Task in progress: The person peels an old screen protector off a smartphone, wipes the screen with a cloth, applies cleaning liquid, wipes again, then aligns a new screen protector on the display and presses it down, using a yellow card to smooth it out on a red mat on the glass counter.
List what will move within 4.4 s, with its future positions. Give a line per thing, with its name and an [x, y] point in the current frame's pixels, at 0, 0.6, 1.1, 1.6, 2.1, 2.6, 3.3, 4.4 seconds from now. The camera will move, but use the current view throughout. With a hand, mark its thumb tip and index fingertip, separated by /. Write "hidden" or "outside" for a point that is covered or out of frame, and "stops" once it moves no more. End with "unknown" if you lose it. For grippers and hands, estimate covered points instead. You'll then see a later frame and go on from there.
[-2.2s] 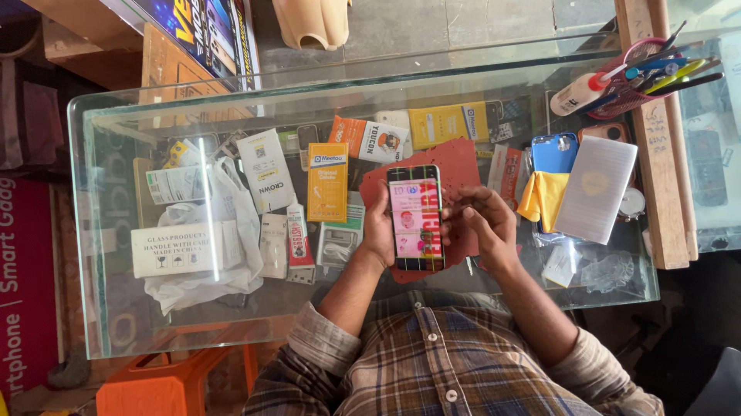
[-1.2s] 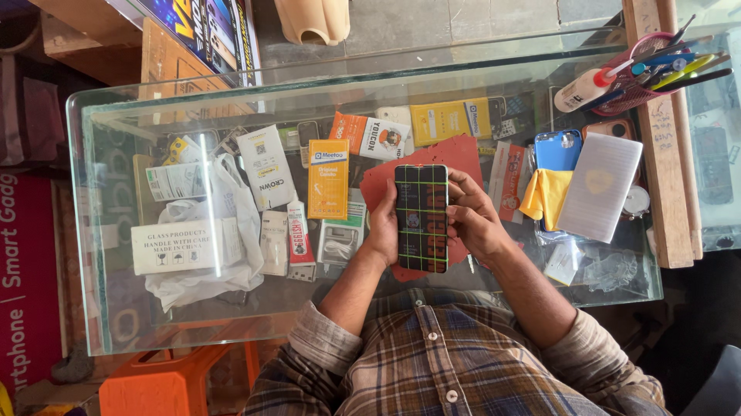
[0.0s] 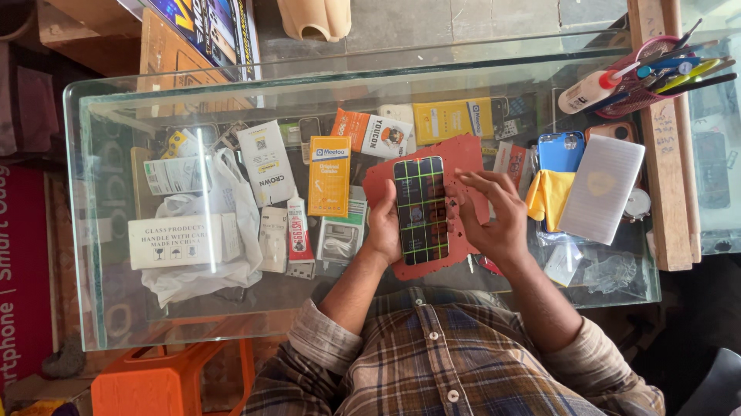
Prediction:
black smartphone: [420, 210] [419, 199] [424, 198] [416, 207] [416, 194] [404, 194] [419, 195] [407, 199]
green rubber bands: [420, 208] [419, 191] [427, 187] [416, 204] [416, 188] [407, 194] [424, 188] [409, 201]
clear screen film with red MERCURY lettering: [423, 210] [419, 197] [424, 196] [419, 207] [416, 194] [407, 194] [419, 195] [407, 199]
left hand: [383, 177]/[441, 180] [428, 190]/[438, 165] [431, 192]/[439, 172] [416, 185]/[434, 169] [395, 184]/[424, 154] [375, 168]/[406, 152] [380, 181]/[422, 144] [373, 169]/[395, 145]
right hand: [463, 194]/[464, 176] [439, 194]/[445, 188] [442, 188]/[458, 182] [490, 184]/[474, 173] [430, 204]/[435, 200] [457, 216]/[458, 236] [420, 204]/[427, 199] [456, 229]/[453, 218]

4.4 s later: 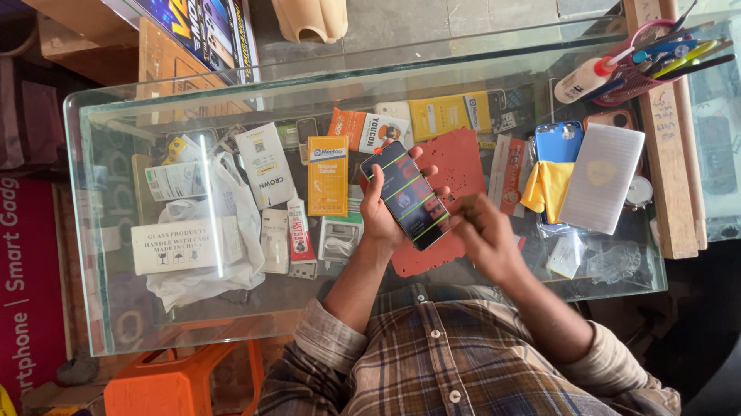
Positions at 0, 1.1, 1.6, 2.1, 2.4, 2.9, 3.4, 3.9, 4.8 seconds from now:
black smartphone: [405, 195] [423, 221] [428, 224] [416, 227] [406, 222] [407, 223] [403, 217] [425, 223] [426, 235]
green rubber bands: [408, 198] [424, 214] [429, 220] [416, 223] [409, 219] [409, 218] [407, 214] [429, 218] [431, 229]
clear screen film with red MERCURY lettering: [405, 195] [423, 221] [428, 224] [416, 227] [406, 222] [407, 223] [403, 217] [425, 223] [426, 235]
left hand: [370, 167]/[392, 142] [434, 195]/[449, 191] [441, 200]/[455, 188] [400, 195]/[447, 196] [392, 189]/[435, 187] [387, 190]/[440, 194] [387, 181]/[436, 187] [395, 177]/[446, 178] [422, 186]/[451, 216]
right hand: [456, 224]/[453, 213] [476, 182]/[483, 173] [473, 183]/[482, 172] [459, 209]/[454, 193] [548, 188]/[503, 172] [503, 194]/[457, 201] [527, 220]/[458, 210] [453, 201]/[468, 187] [459, 221]/[455, 184]

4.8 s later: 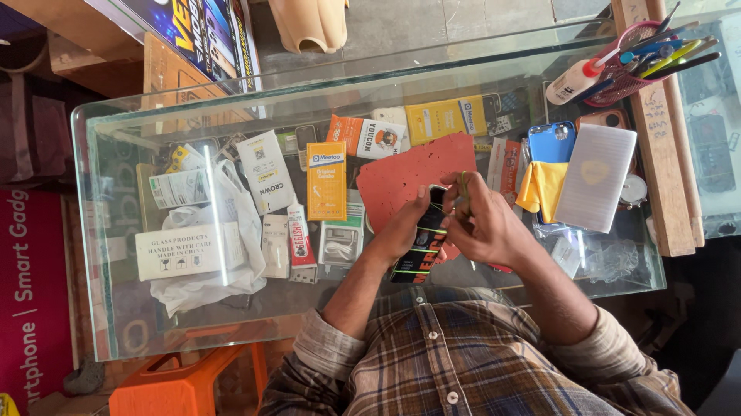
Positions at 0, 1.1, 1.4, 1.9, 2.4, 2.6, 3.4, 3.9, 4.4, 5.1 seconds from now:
black smartphone: [424, 237] [422, 227] [423, 227] [438, 240] [420, 219] [419, 215] [416, 208] [393, 201] [371, 199] [391, 202]
green rubber bands: [428, 231] [446, 205] [441, 211] [512, 171] [447, 222] [442, 220] [440, 230] [455, 264] [473, 239] [440, 236]
clear screen film with red MERCURY lettering: [424, 237] [422, 227] [423, 227] [438, 240] [420, 219] [419, 215] [416, 208] [393, 201] [371, 199] [391, 202]
left hand: [419, 189]/[449, 218] [386, 175]/[445, 197] [398, 173]/[446, 215] [406, 190]/[467, 205] [378, 166]/[436, 176] [383, 170]/[433, 176] [378, 166]/[426, 168] [330, 167]/[389, 157] [306, 170]/[364, 157] [334, 160]/[395, 159]
right hand: [455, 222]/[450, 186] [435, 224]/[434, 214] [432, 230]/[435, 209] [527, 176]/[519, 145] [428, 254]/[430, 237] [425, 242]/[425, 230] [408, 277]/[422, 228] [433, 284]/[437, 262] [444, 262]/[454, 239] [434, 259]/[428, 254]

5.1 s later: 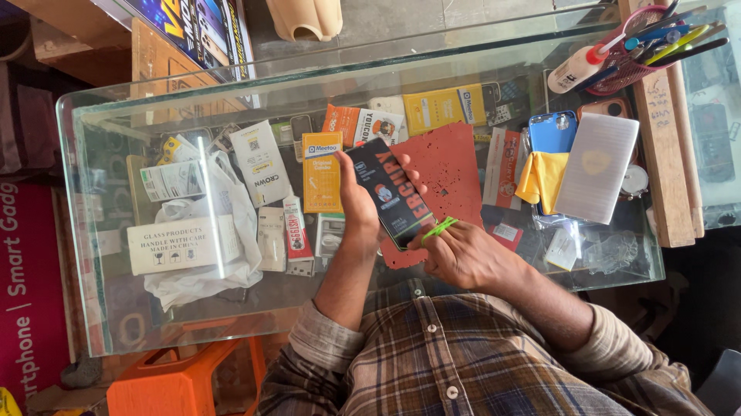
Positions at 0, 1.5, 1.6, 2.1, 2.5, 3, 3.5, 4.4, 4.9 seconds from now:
black smartphone: [389, 194] [413, 188] stops
green rubber bands: [439, 229] [463, 197] [468, 195] [466, 199] [465, 200] [469, 202] [469, 203] [465, 211] [450, 217]
clear screen film with red MERCURY lettering: [389, 194] [415, 187] stops
left hand: [330, 151]/[393, 150] [425, 199]/[428, 204] [432, 201]/[433, 206] [442, 202]/[448, 198] [440, 207]/[443, 202] [452, 221]/[454, 201] [437, 205]/[443, 209] [449, 239]/[448, 230] [423, 222]/[430, 229]
right hand: [433, 252]/[427, 247] [460, 203]/[461, 181] [462, 202]/[463, 179] [450, 213]/[457, 177] [459, 210]/[458, 178] [467, 215]/[464, 177] [467, 218]/[462, 181] [563, 210]/[438, 186] [489, 200]/[463, 214]

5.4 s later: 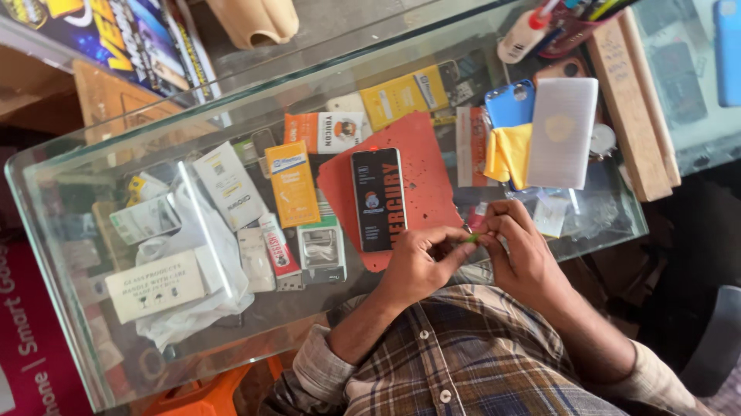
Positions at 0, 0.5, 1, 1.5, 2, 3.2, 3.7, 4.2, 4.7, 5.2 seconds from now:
black smartphone: [379, 200] [379, 200] [381, 199] [397, 201] [397, 202] [400, 184] [407, 182] [411, 182] [386, 199] [395, 192]
clear screen film with red MERCURY lettering: [379, 200] [379, 200] [382, 198] [398, 200] [397, 201] [399, 178] [403, 179] [406, 178] [402, 180] [502, 161]
left hand: [471, 247]/[474, 239] [344, 195]/[384, 192] [407, 204]/[343, 172] [425, 204]/[348, 163] [395, 243]/[371, 149] [382, 248]/[305, 191] [381, 235]/[321, 188] [379, 235]/[320, 189] [378, 236]/[325, 194] [376, 235]/[324, 195]
right hand: [485, 239]/[486, 224] [567, 244]/[570, 237] [517, 151]/[539, 123] [508, 162]/[526, 134] [530, 323]/[533, 302] [374, 237]/[335, 214] [374, 216]/[359, 219] [373, 218]/[358, 220] [404, 200]/[385, 198] [583, 169]/[557, 162]

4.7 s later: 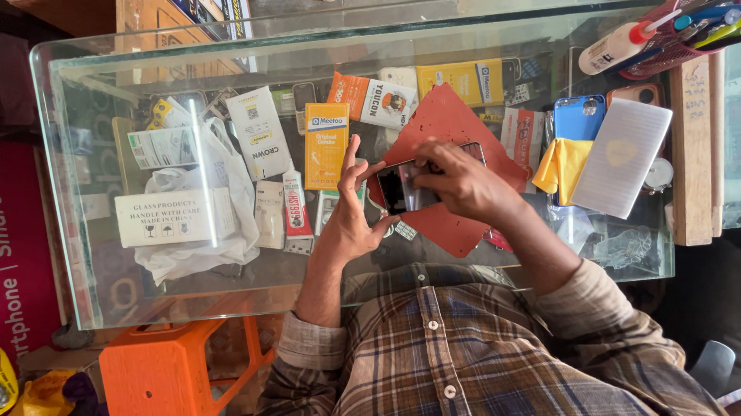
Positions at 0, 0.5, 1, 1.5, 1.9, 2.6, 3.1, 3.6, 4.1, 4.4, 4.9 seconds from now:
clear screen film with red MERCURY lettering: [449, 168] [548, 172] [539, 147] [513, 246] stops
left hand: [402, 218]/[364, 163] [400, 217]/[363, 163] [358, 192]/[355, 185] [381, 202]/[378, 198] [383, 198]/[379, 199] [382, 201]/[375, 200] [381, 199]/[373, 196] [379, 192]/[373, 188] [376, 197]/[369, 192] [373, 198]/[365, 194] [327, 191]/[322, 194]
right hand: [438, 188]/[420, 182] [627, 199]/[606, 185] [574, 133]/[575, 130] [433, 220]/[428, 151] [426, 226]/[426, 154] [428, 224]/[424, 152] [427, 222]/[426, 155] [424, 219]/[425, 156] [426, 220]/[425, 157] [426, 220]/[426, 155] [436, 217]/[432, 148]

